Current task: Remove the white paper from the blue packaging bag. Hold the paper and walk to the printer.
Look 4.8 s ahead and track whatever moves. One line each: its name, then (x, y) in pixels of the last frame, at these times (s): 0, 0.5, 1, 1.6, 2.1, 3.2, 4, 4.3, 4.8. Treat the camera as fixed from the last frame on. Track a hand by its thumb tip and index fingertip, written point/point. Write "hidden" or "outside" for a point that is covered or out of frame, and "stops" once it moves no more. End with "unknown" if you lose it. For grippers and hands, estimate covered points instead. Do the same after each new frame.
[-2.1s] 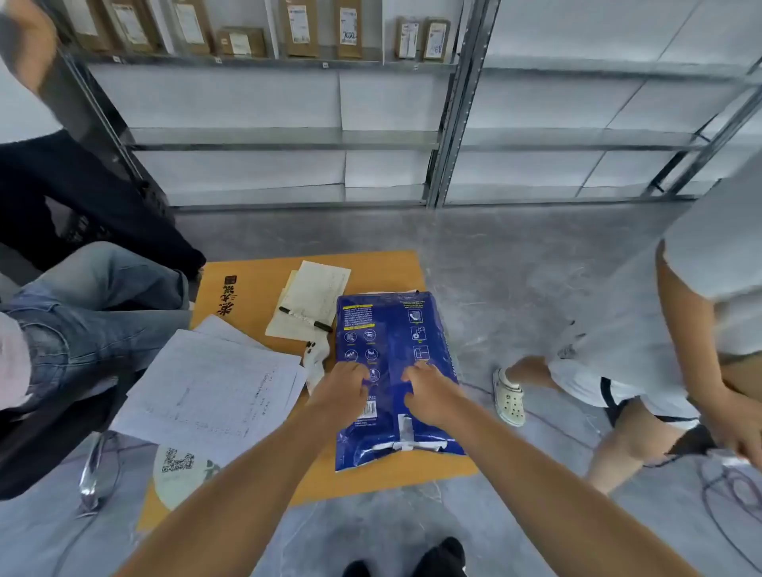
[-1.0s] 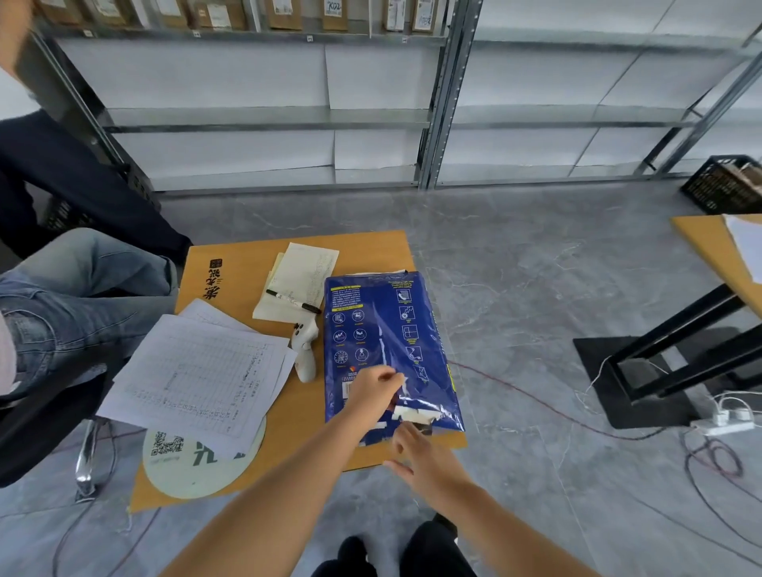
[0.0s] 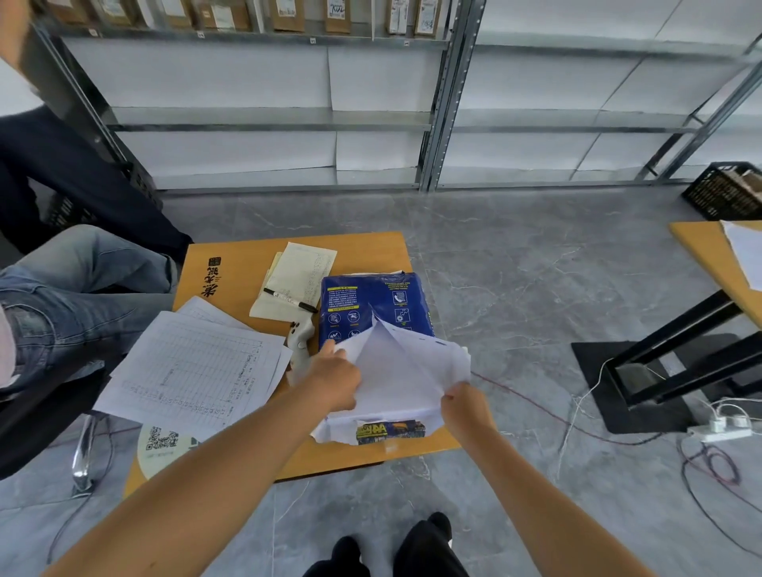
blue paper packaging bag: (383, 347) (381, 343) (377, 341) (377, 320) (377, 320) (377, 320) (377, 320) hidden hidden
white paper stack: (386, 383) (386, 383) (386, 383) (385, 390) (390, 421) (396, 537) hidden hidden hidden
left hand: (353, 396)/(346, 391) (326, 417)/(323, 420) (325, 414)/(323, 424) (331, 406)/(330, 424) (337, 418)/(344, 416) (332, 568)/(338, 569) unknown
right hand: (455, 399)/(451, 404) (452, 400)/(445, 399) (434, 399)/(442, 393) (433, 399)/(434, 403) (433, 412)/(422, 418) (455, 538)/(448, 512) unknown

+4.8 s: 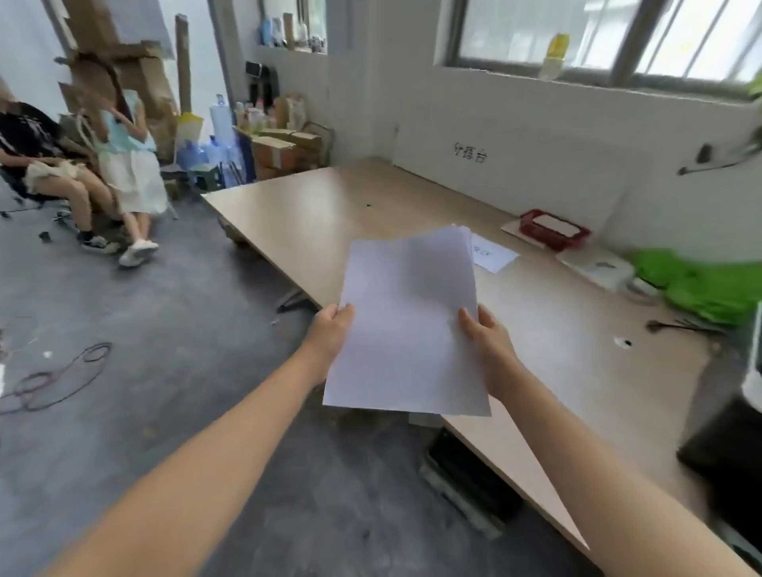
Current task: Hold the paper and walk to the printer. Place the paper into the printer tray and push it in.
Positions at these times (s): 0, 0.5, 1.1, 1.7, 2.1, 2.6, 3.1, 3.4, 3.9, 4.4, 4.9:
white paper stack: (408, 324) outside outside outside outside outside outside outside outside stops
left hand: (359, 301)/(359, 314) outside outside outside outside outside/(741, 520) outside outside/(760, 557) outside/(743, 554) outside/(743, 566) outside
right hand: (458, 313)/(451, 307) outside outside outside outside outside outside outside outside outside outside

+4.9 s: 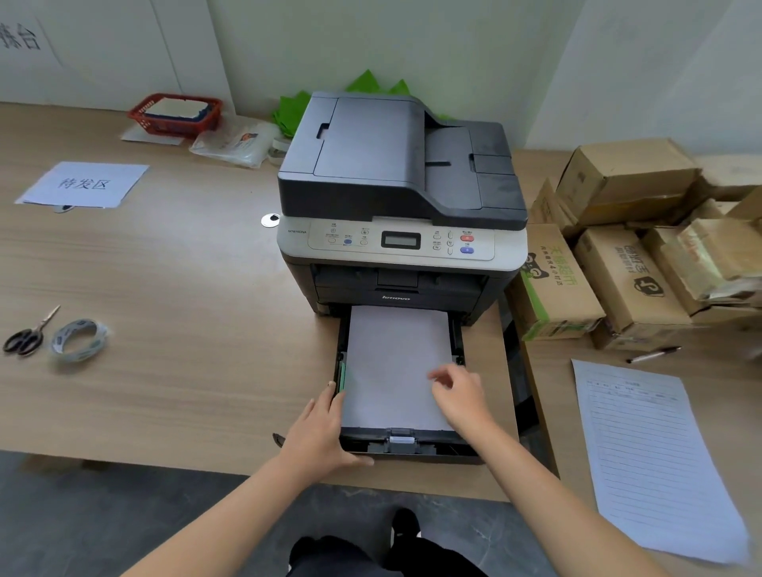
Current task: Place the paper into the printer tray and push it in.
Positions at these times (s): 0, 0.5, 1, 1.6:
black printer paper tray: (399, 388) (398, 365) (397, 342) (400, 307)
left hand: (378, 466)/(345, 386) (375, 400)/(357, 371) (363, 390)/(354, 373) (370, 333)/(356, 315)
right hand: (439, 386)/(429, 378) (431, 436)/(444, 422) (445, 389)/(443, 385) (455, 334)/(445, 333)

